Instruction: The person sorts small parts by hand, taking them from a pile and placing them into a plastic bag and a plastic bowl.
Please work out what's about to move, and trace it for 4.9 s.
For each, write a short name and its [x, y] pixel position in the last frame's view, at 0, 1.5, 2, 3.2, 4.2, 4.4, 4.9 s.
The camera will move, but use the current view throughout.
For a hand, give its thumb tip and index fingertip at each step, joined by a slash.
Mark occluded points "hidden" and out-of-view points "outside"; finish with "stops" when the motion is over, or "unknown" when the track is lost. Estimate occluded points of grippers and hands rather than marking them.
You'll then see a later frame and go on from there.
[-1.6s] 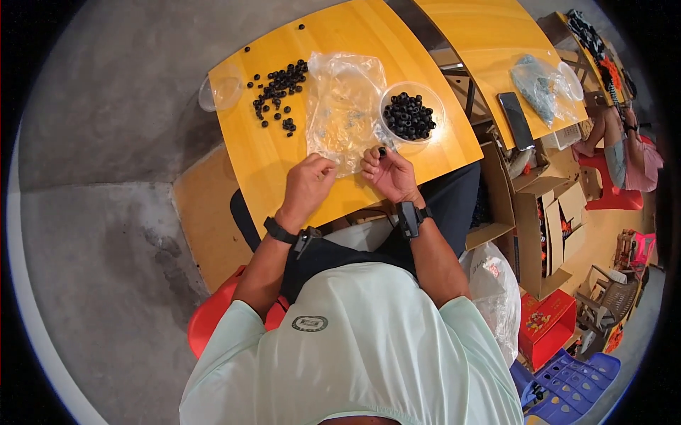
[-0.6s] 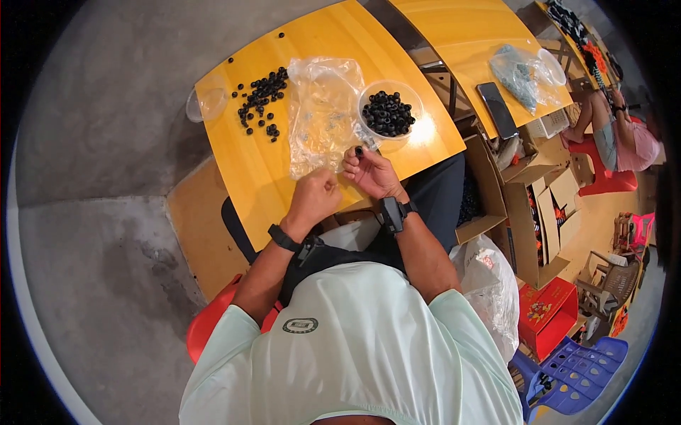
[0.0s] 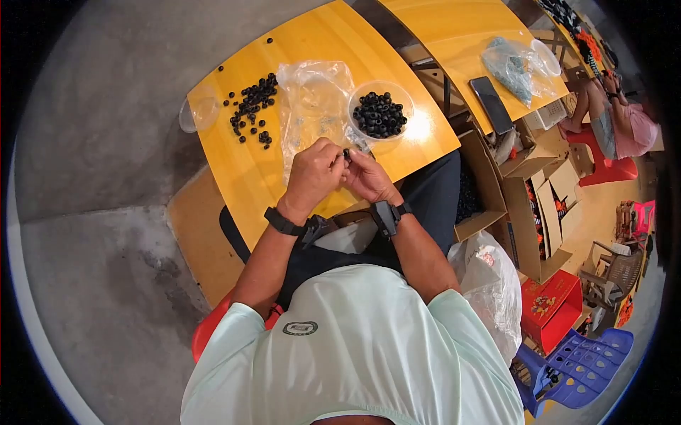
small black plastic plug: [266, 147] [266, 147] [267, 146] [332, 161] [338, 158] [339, 158] hidden
left hand: [339, 158]/[339, 155] [348, 164]/[347, 154] [267, 152]/[263, 145] [330, 164]/[334, 156] [339, 163]/[343, 154] stops

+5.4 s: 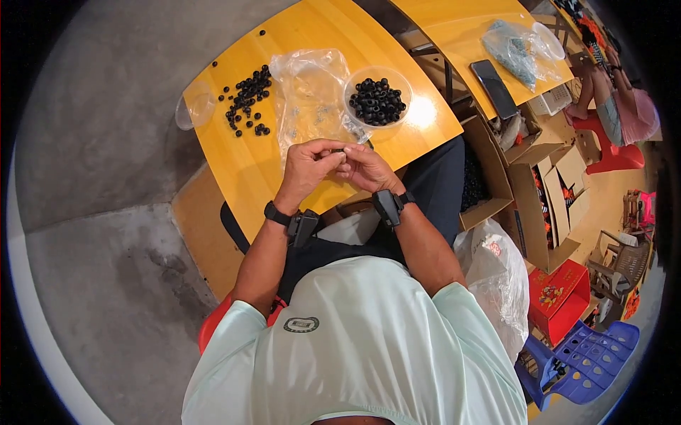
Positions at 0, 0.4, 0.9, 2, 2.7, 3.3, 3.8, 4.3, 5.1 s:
black plastic bead: hidden hidden hidden hidden hidden hidden hidden [269, 144] [322, 165]
left hand: [340, 156]/[345, 147] [335, 153]/[338, 145] [337, 159]/[338, 150] [346, 149]/[337, 150] [336, 149]/[337, 153] [295, 169]/[293, 169] [265, 136]/[265, 128] [271, 146]/[270, 138] [296, 162]/[300, 154]
right hand: [346, 147]/[332, 150] [343, 146]/[330, 152] [339, 151]/[328, 159] [343, 150]/[337, 158] [348, 155]/[337, 165] [492, 156]/[479, 152] [497, 186]/[493, 183] [445, 154]/[436, 147] [326, 162]/[323, 168]

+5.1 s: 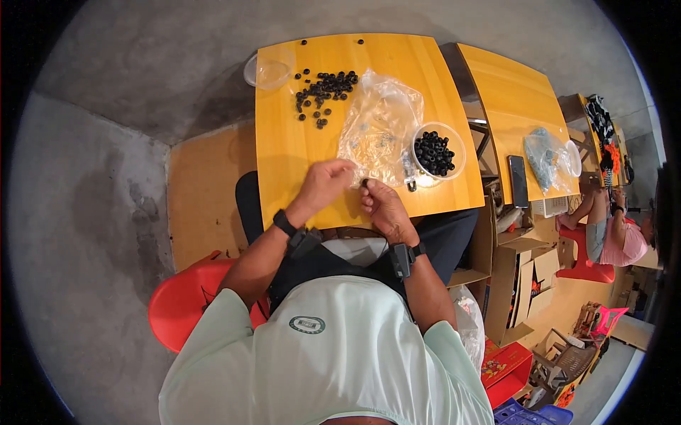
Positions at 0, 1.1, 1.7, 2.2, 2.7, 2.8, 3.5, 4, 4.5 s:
black plastic bead: [365, 183] [380, 179] [385, 182] [386, 180] [385, 179] [384, 179] [386, 180] stops
left hand: [345, 169]/[350, 164] [302, 145]/[303, 140] [323, 161]/[320, 158] [362, 177]/[359, 175] [371, 173]/[372, 170] [378, 175]/[380, 171] [383, 186]/[387, 175] [369, 183]/[370, 174] [320, 165]/[321, 157]
right hand: [371, 182]/[364, 185] [387, 181]/[380, 180] [393, 182]/[384, 183] [392, 181]/[384, 181] [392, 181]/[383, 180] [392, 180]/[383, 179] [392, 179]/[381, 177] [393, 185]/[383, 187] [394, 186]/[385, 188]

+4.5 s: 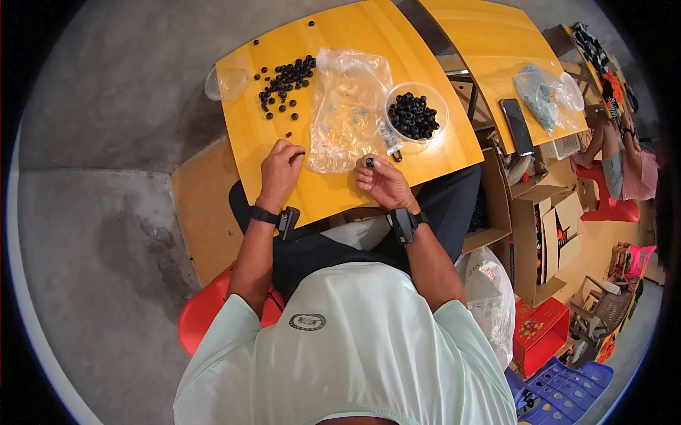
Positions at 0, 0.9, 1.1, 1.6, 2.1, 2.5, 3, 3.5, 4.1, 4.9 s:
small black plastic plug: [302, 154] hidden hidden [362, 164] [360, 162] [360, 164] hidden hidden hidden hidden
left hand: [301, 157]/[300, 149] [357, 163]/[360, 158] [359, 163]/[362, 157] [359, 167]/[367, 159] [356, 167]/[363, 159] [356, 169]/[363, 160] [360, 171]/[368, 163] [361, 170]/[366, 162] [360, 171]/[363, 155] [366, 171]/[374, 163]
right hand: [377, 161]/[370, 166] [371, 162]/[362, 164] [371, 162]/[360, 163] [369, 161]/[357, 161] [366, 163]/[356, 163] [365, 164]/[353, 163] [365, 164]/[351, 164] [364, 163]/[350, 166] [373, 159]/[354, 160] [373, 163]/[357, 165]

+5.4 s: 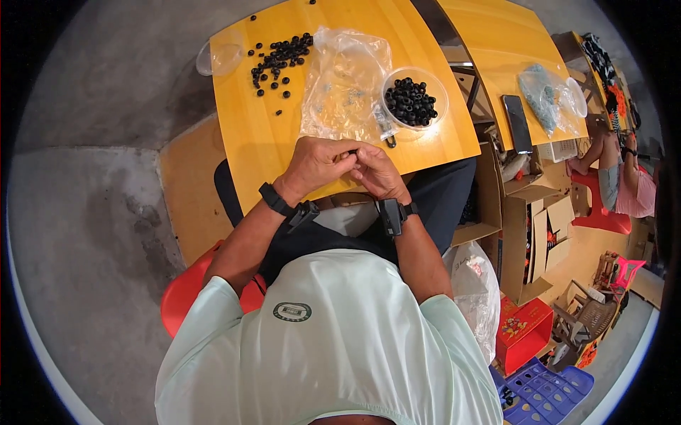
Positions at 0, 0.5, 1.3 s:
left hand: [353, 157]/[363, 146] [360, 144]/[352, 151] [350, 152]/[347, 155]
right hand: [360, 149]/[342, 146] [352, 154]/[346, 161] [338, 164]/[332, 162]

